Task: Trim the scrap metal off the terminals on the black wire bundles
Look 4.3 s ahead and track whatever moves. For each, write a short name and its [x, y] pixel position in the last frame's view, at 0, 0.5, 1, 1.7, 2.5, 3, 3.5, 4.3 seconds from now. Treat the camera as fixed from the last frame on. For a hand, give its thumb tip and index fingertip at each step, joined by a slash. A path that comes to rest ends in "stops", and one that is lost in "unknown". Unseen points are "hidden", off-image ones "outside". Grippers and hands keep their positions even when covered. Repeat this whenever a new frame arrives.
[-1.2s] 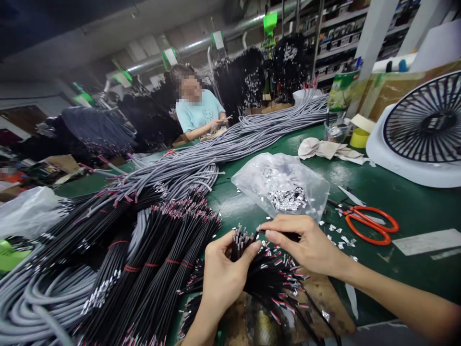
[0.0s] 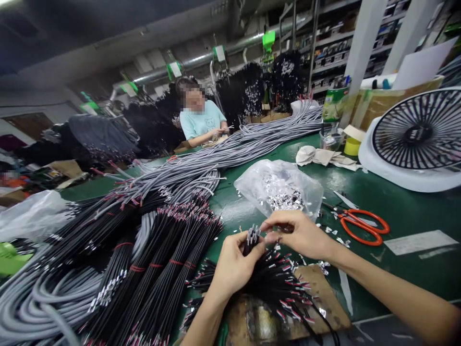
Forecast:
small dark snips: [281, 228] [279, 230] [280, 235] [280, 238] [283, 231] [280, 228] [296, 203] [292, 219]
left hand: [268, 242]/[262, 252] [264, 240]/[259, 241] [264, 240]/[259, 240] [262, 241]/[253, 248] [266, 243]/[262, 258] [272, 250]/[265, 252] [267, 238]/[261, 251] [261, 238]/[253, 251]
right hand: [268, 227]/[265, 227] [264, 230]/[256, 224] [267, 234]/[258, 237] [264, 234]/[256, 241] [264, 237]/[262, 236] [262, 232]/[271, 241] [277, 212]/[276, 206] [273, 212]/[264, 221]

